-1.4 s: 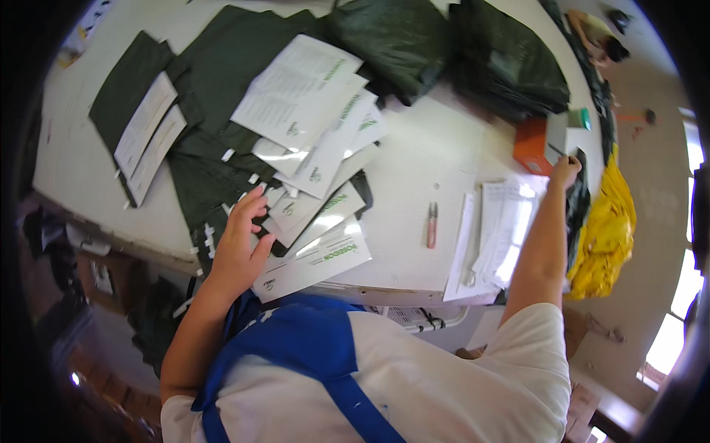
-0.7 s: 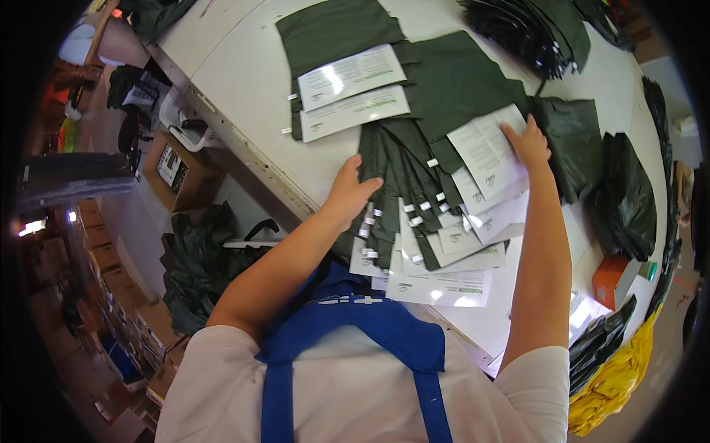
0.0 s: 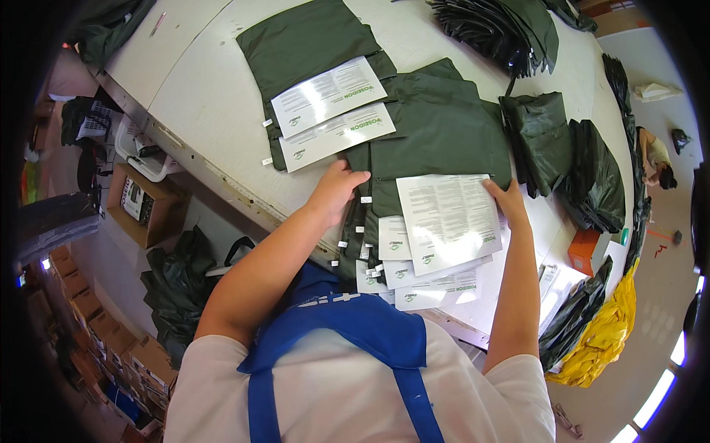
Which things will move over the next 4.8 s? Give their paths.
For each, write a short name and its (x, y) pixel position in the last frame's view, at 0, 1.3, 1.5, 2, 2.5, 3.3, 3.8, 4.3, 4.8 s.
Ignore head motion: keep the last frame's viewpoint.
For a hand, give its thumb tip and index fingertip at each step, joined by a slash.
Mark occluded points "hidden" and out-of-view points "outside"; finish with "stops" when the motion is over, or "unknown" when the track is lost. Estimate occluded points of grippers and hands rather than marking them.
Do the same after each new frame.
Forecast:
stack of green pouches with white cards: (435, 177) (408, 177) (380, 146) (356, 134) stops
green pouch with printed card: (311, 66) (374, 153) (337, 99) (308, 69) stops
folded dark green garment: (538, 142) (538, 142) (538, 142) (538, 146) (550, 153) (458, 259) (440, 265) (452, 266) (437, 263)
left hand: (369, 175)/(364, 167) (331, 187)/(316, 162) (292, 127)/(279, 108) (428, 103)/(432, 55) (512, 133)/(489, 130) (432, 281)/(429, 273) (422, 317)/(417, 312) (439, 278)/(438, 276) (325, 201)/(333, 175)
right hand: (483, 186)/(504, 180) (447, 180)/(463, 167) (422, 126)/(434, 118) (556, 174)/(543, 180) (547, 177)/(531, 177) (460, 286)/(480, 261) (421, 308)/(466, 270) (426, 309)/(465, 271) (409, 309)/(463, 269)

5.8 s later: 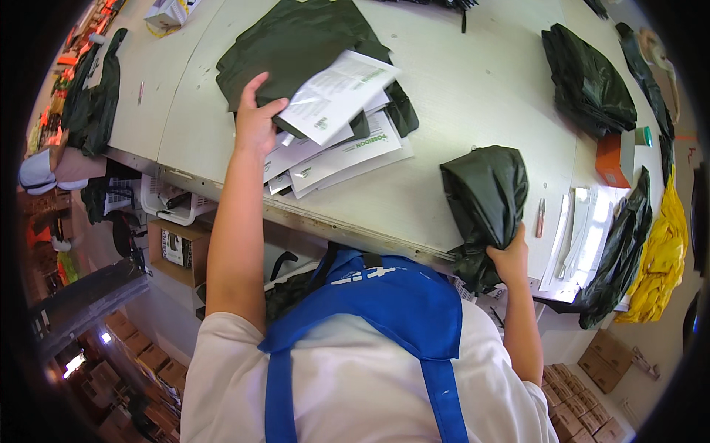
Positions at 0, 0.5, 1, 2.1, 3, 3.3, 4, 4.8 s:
green pouch with printed card: (311, 75) (476, 188) (482, 179) (513, 158) (556, 169) (553, 167) (518, 168) (501, 166)
folded dark green garment: (486, 210) (523, 231) (521, 228) (488, 254) (522, 227) (511, 223) (492, 219) (485, 230)
left hand: (288, 101)/(269, 73) (427, 203)/(436, 174) (450, 229)/(461, 208) (520, 217)/(526, 213) (481, 201)/(498, 178) (491, 186)/(500, 171) (451, 228)/(462, 222) (476, 217)/(469, 176)
right hand: (491, 246)/(518, 220) (523, 259)/(541, 243) (518, 255)/(532, 240) (500, 243)/(523, 223) (551, 209)/(547, 205) (538, 209)/(533, 207) (520, 200)/(517, 199) (477, 191)/(490, 171)

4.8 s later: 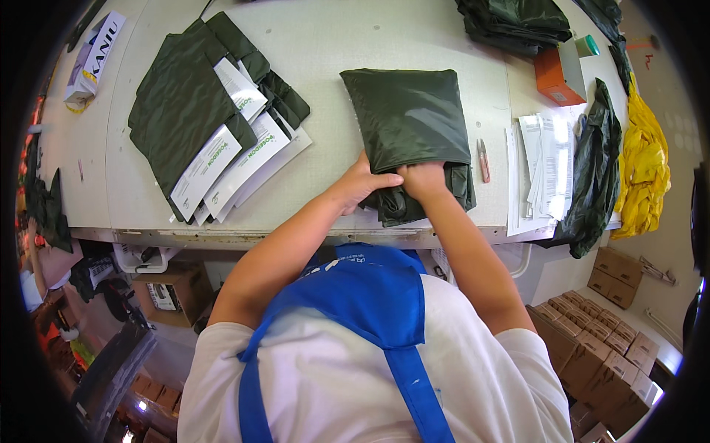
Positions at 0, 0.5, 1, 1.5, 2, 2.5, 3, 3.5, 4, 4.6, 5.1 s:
green pouch with printed card: (410, 122) (401, 126) (391, 131) (378, 163) (397, 136) (426, 206) (426, 210) (430, 213) (430, 111) (429, 117) (435, 126)
folded dark green garment: (416, 194) (408, 197) (395, 201) (384, 232) (339, 143) (384, 184) (397, 198) (401, 198) (419, 158) (428, 160) (429, 170)
small pink thread snips: (484, 162) (484, 162) (484, 162) (484, 162) (488, 148) (510, 144) stops
left hand: (395, 185)/(382, 143) (389, 192)/(372, 147) (368, 205)/(354, 163) (349, 236)/(336, 190) (329, 131)/(318, 110) (370, 167)/(357, 164) (379, 171)/(375, 162) (392, 173)/(394, 176) (431, 212)/(435, 179) (411, 181)/(426, 169) (421, 197)/(436, 184)
right hand: (397, 155)/(406, 129) (369, 150)/(372, 124) (401, 173)/(407, 150) (421, 200)/(423, 198) (470, 177)/(484, 163) (393, 137)/(402, 119) (417, 154)/(417, 135) (421, 161)/(422, 137) (468, 209)/(484, 189) (408, 190)/(413, 171) (407, 194)/(419, 167)

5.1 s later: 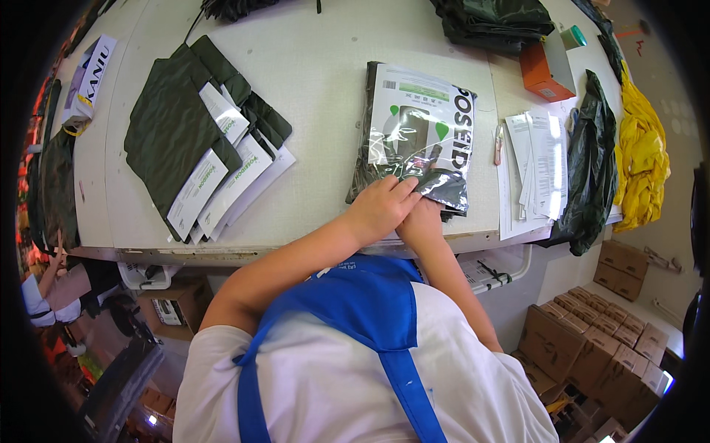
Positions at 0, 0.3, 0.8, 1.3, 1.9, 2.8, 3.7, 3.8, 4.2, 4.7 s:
green pouch with printed card: (416, 135) (414, 138) (435, 148) (421, 230) (423, 231) (429, 233) (419, 226) (419, 225) (416, 215) (449, 189)
folded dark green garment: (413, 179) (411, 185) (448, 204) (389, 211) (400, 213) (403, 219) (395, 227) (396, 226) (388, 221) (425, 171)
left hand: (404, 208)/(418, 193) (398, 217)/(417, 201) (393, 203)/(432, 179) (379, 186)/(380, 189) (389, 182)/(391, 182) (394, 200)/(395, 194) (395, 174)/(393, 169) (400, 176)/(398, 171) (350, 203)/(351, 197) (381, 214)/(381, 210)
right hand: (393, 205)/(403, 177) (409, 217)/(409, 207) (515, 200)/(498, 170) (399, 171)/(417, 147) (411, 178)/(427, 155) (430, 188)/(432, 174) (420, 184)/(428, 175) (421, 175)/(430, 169) (412, 181)/(426, 160) (409, 210)/(415, 183)

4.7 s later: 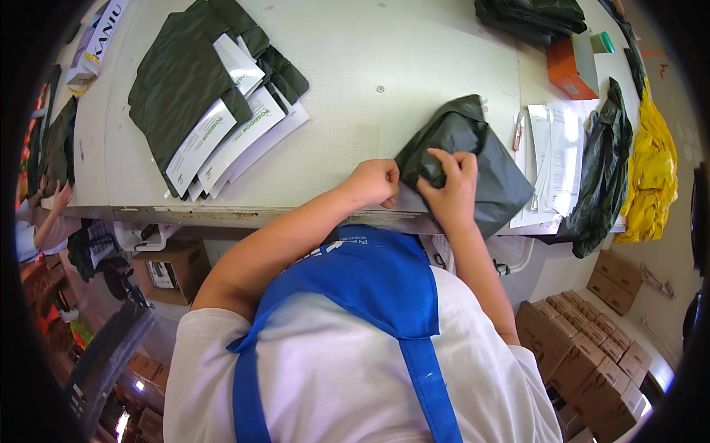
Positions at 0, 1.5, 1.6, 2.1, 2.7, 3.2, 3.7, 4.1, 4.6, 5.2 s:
green pouch with printed card: (468, 166) (465, 172) (463, 170) (453, 160) (441, 166) (436, 169) (429, 162) (440, 170) (433, 169) (449, 175)
folded dark green garment: (446, 144) (441, 145) (442, 140) (435, 132) (417, 154) (409, 154) (402, 154) hidden hidden hidden
left hand: (395, 183)/(395, 180) (413, 162)/(409, 159) (411, 165)/(407, 163) (395, 173)/(389, 169) (394, 146)/(378, 131) (396, 145)/(393, 130) (378, 146)/(371, 129) (415, 166)/(413, 156) (392, 146)/(387, 130) (423, 163)/(423, 150)
right hand: (426, 182)/(435, 155) (428, 182)/(426, 158) (421, 183)/(423, 163) (395, 176)/(407, 154) (386, 198)/(400, 135) (386, 194)/(399, 134) (396, 192)/(422, 144) (404, 178)/(414, 148) (382, 180)/(393, 144) (435, 171)/(439, 151)

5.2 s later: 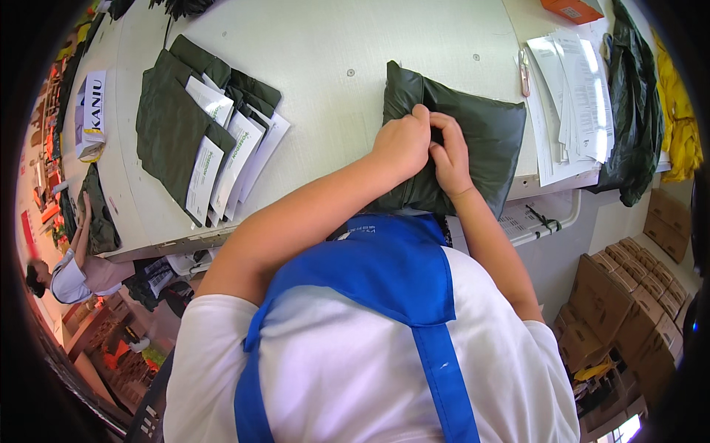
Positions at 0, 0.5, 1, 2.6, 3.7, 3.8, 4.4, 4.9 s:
green pouch with printed card: (451, 144) (456, 146) (451, 147) (428, 135) (514, 268) (517, 260) (525, 209) hidden
left hand: (420, 138)/(416, 124) (420, 131)/(418, 120) (417, 126)/(416, 117) (380, 192)/(372, 191) (464, 278)/(475, 252) (461, 265)/(470, 239) (447, 225)/(448, 206) (324, 180)/(311, 156)
right hand: (435, 143)/(432, 121) (411, 215)/(402, 208) (412, 217)/(408, 208) (412, 110)/(418, 107) (527, 282)/(532, 277) (530, 275)/(534, 270) (536, 218)/(533, 219) (541, 208)/(549, 202)

